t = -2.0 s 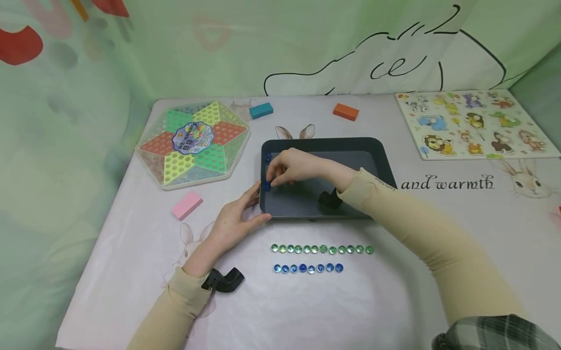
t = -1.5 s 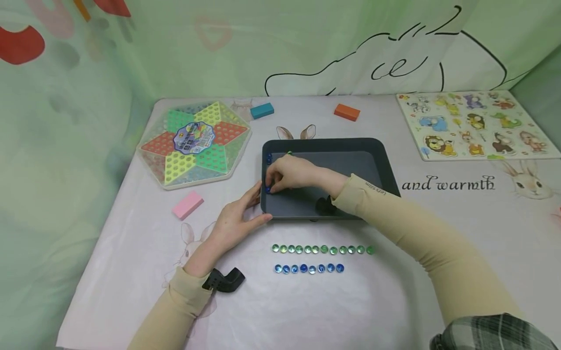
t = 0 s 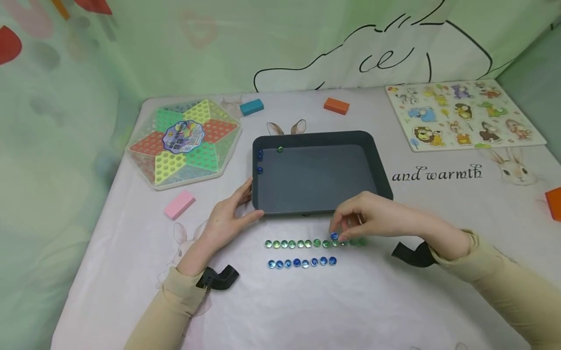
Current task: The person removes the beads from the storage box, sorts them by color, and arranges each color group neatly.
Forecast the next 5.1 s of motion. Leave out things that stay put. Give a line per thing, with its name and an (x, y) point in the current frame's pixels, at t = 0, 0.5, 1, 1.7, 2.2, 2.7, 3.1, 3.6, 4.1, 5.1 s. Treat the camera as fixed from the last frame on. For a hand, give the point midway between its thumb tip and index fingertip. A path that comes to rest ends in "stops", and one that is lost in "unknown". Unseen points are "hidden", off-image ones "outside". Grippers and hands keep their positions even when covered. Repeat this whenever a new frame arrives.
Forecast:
blue glass bead: (334, 236) (343, 260) stops
blue glass bead: (260, 170) (260, 170) (260, 170) (260, 170) (260, 170) (260, 170) (260, 172) (262, 171) (276, 164) (348, 243)
right hand: (348, 239) (356, 262) (356, 263) (330, 209) (293, 166) (276, 169) (273, 172) (276, 170) (290, 166) (361, 246)

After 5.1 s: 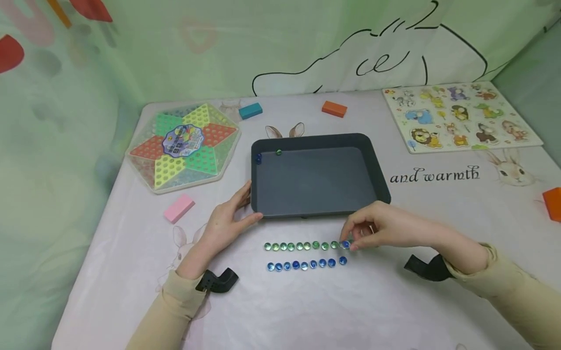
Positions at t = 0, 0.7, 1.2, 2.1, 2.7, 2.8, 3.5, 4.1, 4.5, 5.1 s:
blue glass bead: (345, 244) (352, 260) stops
blue glass bead: (259, 159) (259, 159) (259, 159) (259, 159) (259, 159) (259, 159) (260, 161) (269, 164) (305, 169) (357, 220)
right hand: (358, 247) (363, 262) (365, 260) (299, 164) (273, 161) (273, 162) (271, 161) (283, 164) (321, 170) (372, 222)

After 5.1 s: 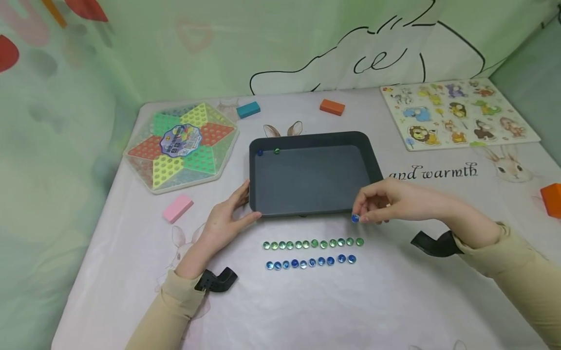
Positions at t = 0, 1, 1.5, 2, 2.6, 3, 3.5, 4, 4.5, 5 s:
blue glass bead: (355, 218) (363, 258) stops
blue glass bead: (260, 153) (260, 153) (260, 153) (260, 153) (260, 153) (260, 153) (260, 153) (258, 156) (263, 156) (287, 168)
right hand: (371, 220) (376, 259) (373, 254) (345, 218) (300, 161) (292, 152) (277, 154) (269, 159) (276, 156) (303, 169)

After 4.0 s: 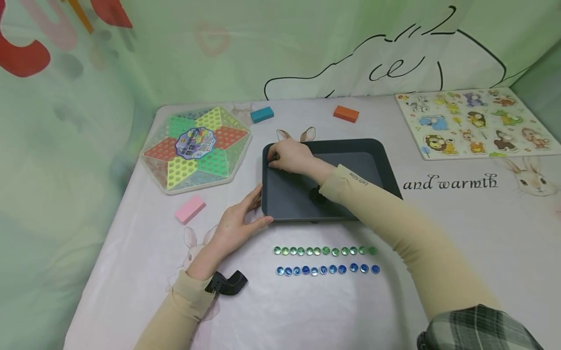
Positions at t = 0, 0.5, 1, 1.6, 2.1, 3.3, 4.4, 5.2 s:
blue glass bead: (271, 160) (276, 160) (301, 172) (357, 235) (385, 265) stops
right hand: (281, 163) (289, 160) (316, 174) (371, 239) (397, 267) (383, 256) (315, 154) (304, 157)

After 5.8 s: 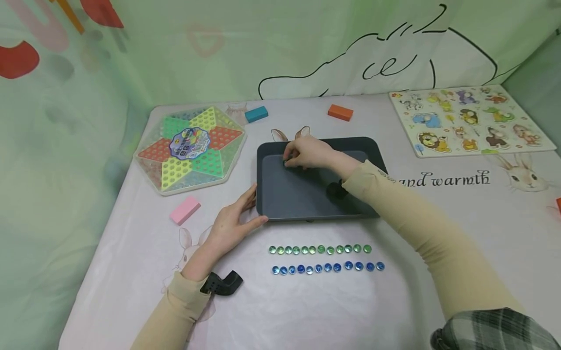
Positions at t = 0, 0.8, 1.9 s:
green glass bead: (286, 161) (315, 172) hidden
right hand: (298, 163) (329, 174) unknown

